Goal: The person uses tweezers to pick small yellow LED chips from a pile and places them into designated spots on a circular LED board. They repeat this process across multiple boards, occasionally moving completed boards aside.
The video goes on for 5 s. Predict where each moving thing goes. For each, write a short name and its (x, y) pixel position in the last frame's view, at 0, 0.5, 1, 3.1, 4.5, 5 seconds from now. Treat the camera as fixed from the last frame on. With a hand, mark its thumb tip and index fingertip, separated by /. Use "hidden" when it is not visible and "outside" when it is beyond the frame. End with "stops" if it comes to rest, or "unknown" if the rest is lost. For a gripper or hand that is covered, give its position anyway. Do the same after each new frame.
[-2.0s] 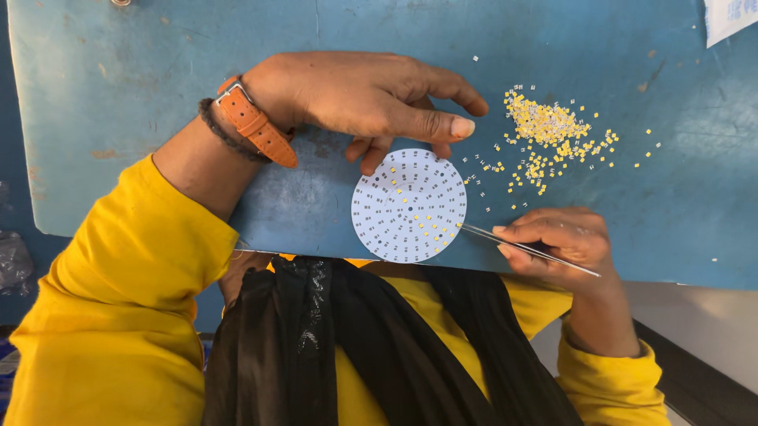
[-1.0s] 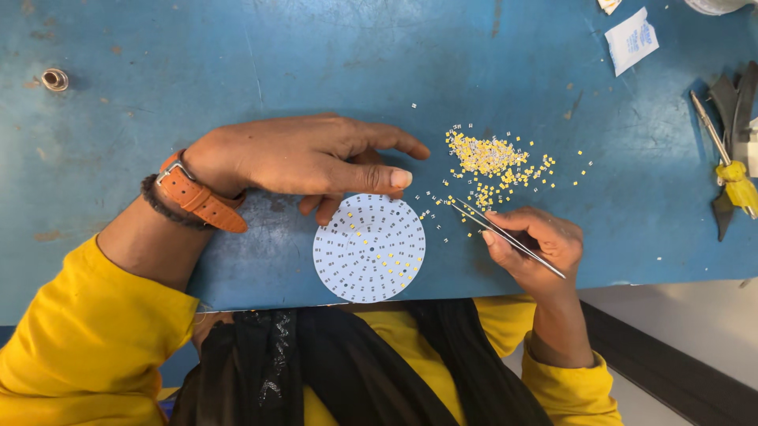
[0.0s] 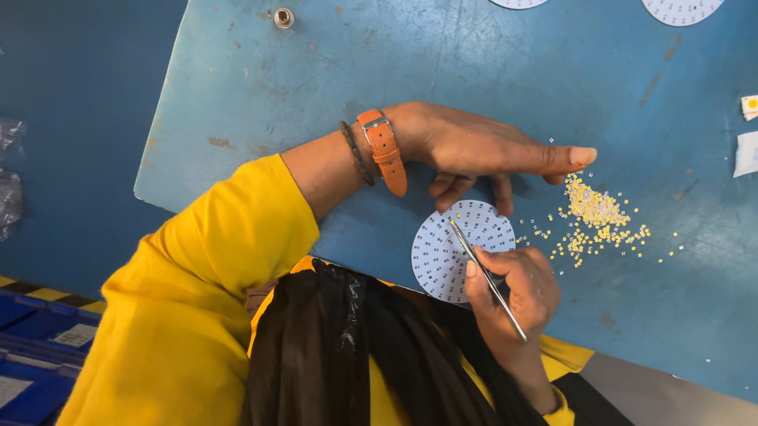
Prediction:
metal tweezers: (488, 279) (486, 280) (486, 291) (507, 250) (598, 274) (545, 232)
pile of yellow LED chips: (595, 213) (595, 213) (595, 213) (595, 213) (595, 213) (578, 204)
left hand: (593, 166)/(548, 176) (592, 168)/(555, 176) (557, 152)/(542, 179) outside outside outside/(473, 41)
right hand: (468, 259)/(482, 253) (470, 263)/(483, 255) (475, 264)/(488, 258) (494, 237)/(503, 224) (621, 274)/(593, 264) (531, 217)/(499, 203)

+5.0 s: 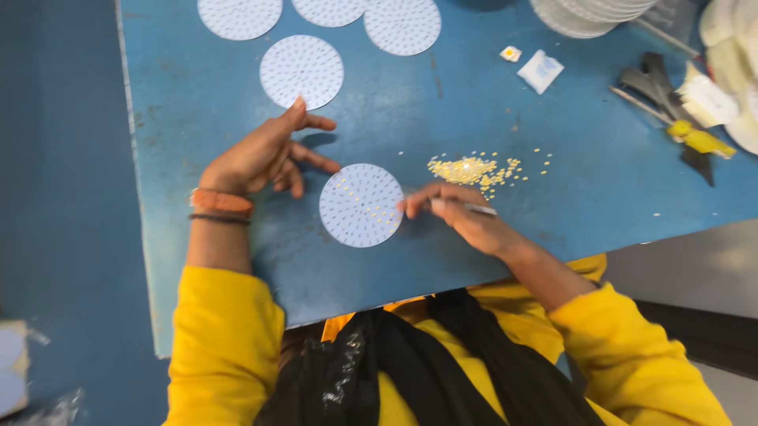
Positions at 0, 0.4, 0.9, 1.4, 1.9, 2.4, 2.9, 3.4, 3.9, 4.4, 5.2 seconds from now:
metal tweezers: (462, 205) outside (580, 156) (525, 235) (561, 131) (554, 193) (491, 274) (494, 260) (491, 261) (506, 257) (498, 246)
left hand: (297, 100)/(331, 128) (291, 122)/(325, 146) (318, 133)/(349, 153) (340, 131)/(356, 140) (333, 138)/(354, 133) (335, 136)/(356, 132) (348, 150)/(367, 142) (343, 148)/(366, 141) (347, 153)/(367, 145) (353, 160)/(370, 148) (375, 162)/(395, 150)
right hand: (443, 202)/(420, 208) outside/(747, 153) (568, 140)/(552, 132) (521, 227)/(488, 231) (538, 119)/(520, 115) (551, 197)/(521, 175) (470, 266)/(473, 252) (474, 251)/(481, 239) (471, 252)/(478, 238) (489, 250)/(492, 242) (480, 240)/(478, 239)

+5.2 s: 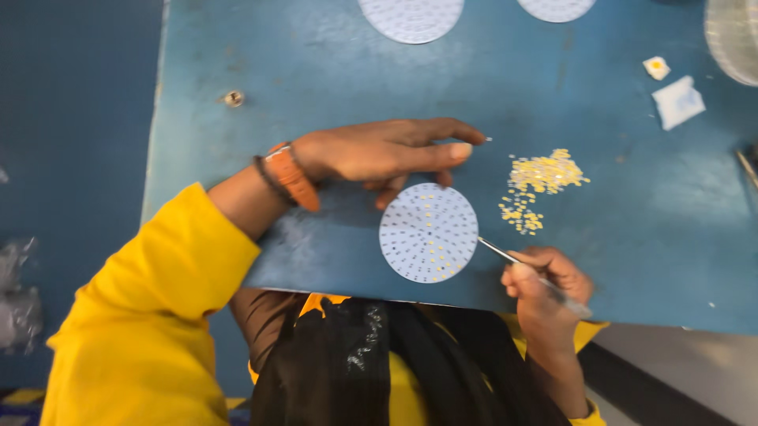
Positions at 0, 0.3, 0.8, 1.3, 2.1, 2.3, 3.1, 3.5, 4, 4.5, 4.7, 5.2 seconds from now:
metal tweezers: (534, 277) (471, 264) (460, 262) (534, 263) (531, 258) (533, 265) (501, 268) (563, 260) (545, 254) (529, 265) (470, 271) (469, 270)
left hand: (466, 150)/(476, 135) (478, 146)/(480, 136) (474, 142)/(477, 136) (461, 152)/(467, 142) (464, 156)/(471, 141) (465, 155)/(471, 140) (467, 155)/(473, 139) (457, 162)/(470, 144) (453, 164)/(467, 145) (456, 160)/(471, 143) (464, 156)/(476, 142) (476, 152)/(477, 141)
right hand: (518, 264)/(515, 261) (449, 249)/(459, 239) (439, 248)/(450, 237) (513, 239)/(528, 234) (514, 240)/(525, 231) (507, 251)/(515, 241) (479, 271)/(478, 249) (538, 239)/(549, 232) (523, 235)/(535, 226) (506, 247)/(514, 239) (454, 257)/(464, 248) (447, 255)/(456, 246)

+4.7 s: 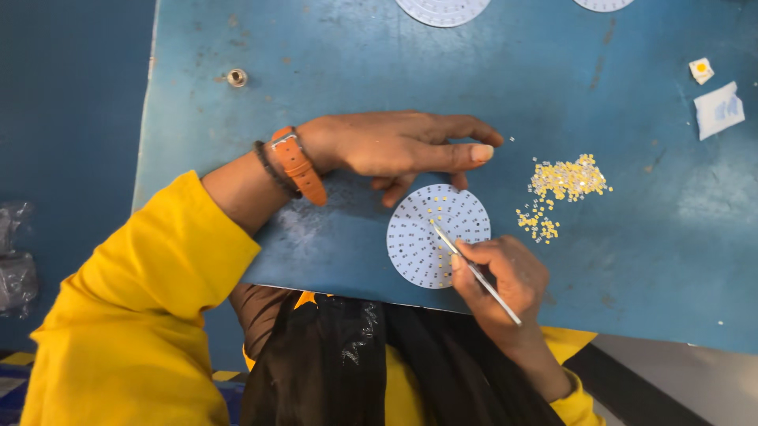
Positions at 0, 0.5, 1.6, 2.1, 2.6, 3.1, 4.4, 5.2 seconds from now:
metal tweezers: (476, 273) (475, 272) (552, 278) (549, 277) (552, 276) (583, 262) (505, 266) (557, 223)
left hand: (485, 158)/(495, 139) (498, 154)/(496, 137) (469, 165)/(484, 145) (465, 166)/(481, 146) (467, 168)/(483, 144) (477, 163)/(492, 142) (482, 161)/(495, 139) (647, 200)/(599, 190)
right hand: (460, 257)/(472, 249) (453, 255)/(464, 247) (532, 253)/(544, 248) (531, 252)/(543, 247) (535, 255)/(543, 251) (598, 264)/(584, 273) (476, 259)/(482, 244) (531, 219)/(541, 201)

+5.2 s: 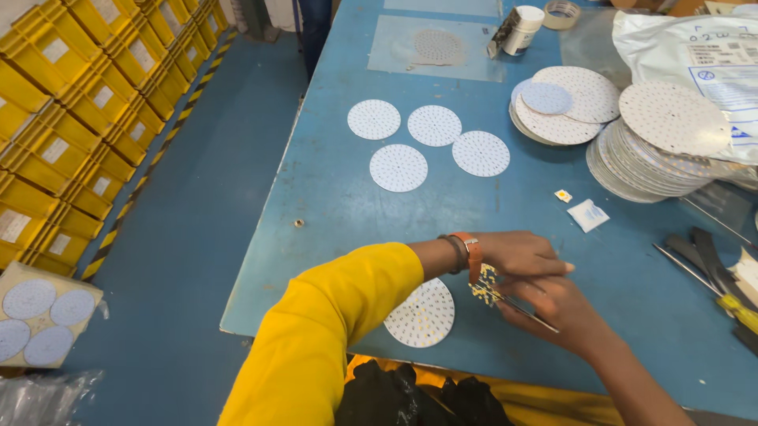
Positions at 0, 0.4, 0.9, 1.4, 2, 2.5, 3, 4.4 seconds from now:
metal tweezers: (521, 310) (540, 317) (685, 280) (734, 308) (569, 352) (537, 352) (518, 337) (542, 357)
round white LED board with some yellow chips: (418, 311) (418, 311) (418, 311) (418, 311) (418, 311) (418, 311) (423, 299) (415, 277)
left hand: (571, 279)/(549, 285) (518, 259)/(517, 240) (458, 122)/(457, 118) (254, 138)/(253, 149) (298, 258)/(303, 256) (296, 300)/(334, 293) (321, 282)/(351, 281) (399, 198)/(400, 213)
right hand: (502, 310)/(503, 293) (521, 303)/(518, 289) (658, 218)/(643, 223) (702, 266)/(693, 272) (540, 339)/(547, 324) (527, 351)/(514, 325) (505, 330)/(495, 309) (530, 332)/(531, 319)

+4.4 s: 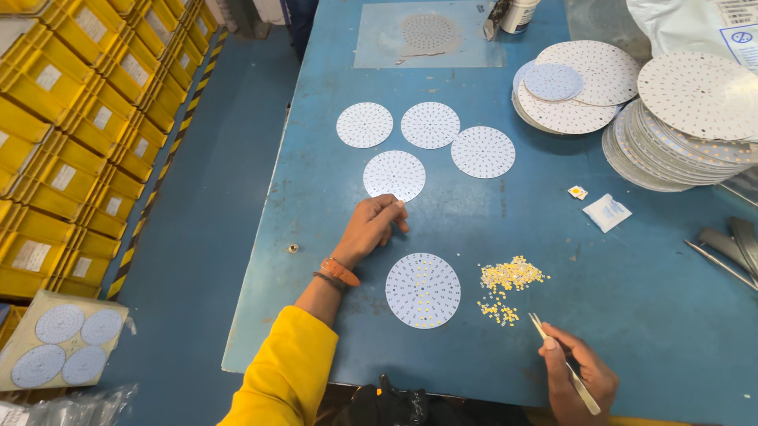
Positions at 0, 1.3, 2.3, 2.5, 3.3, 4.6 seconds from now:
metal tweezers: (565, 364) (559, 364) (556, 365) (555, 366) (553, 356) (582, 363)
left hand: (399, 204)/(402, 219) (390, 193)/(400, 214) (391, 194)/(399, 215) (392, 194)/(400, 216) (377, 185)/(396, 207) (422, 210)/(427, 221)
right hand: (550, 338)/(551, 323) (546, 341)/(546, 325) (542, 341)/(544, 326) (541, 342)/(543, 326) (536, 341)/(549, 323) (562, 345)/(575, 330)

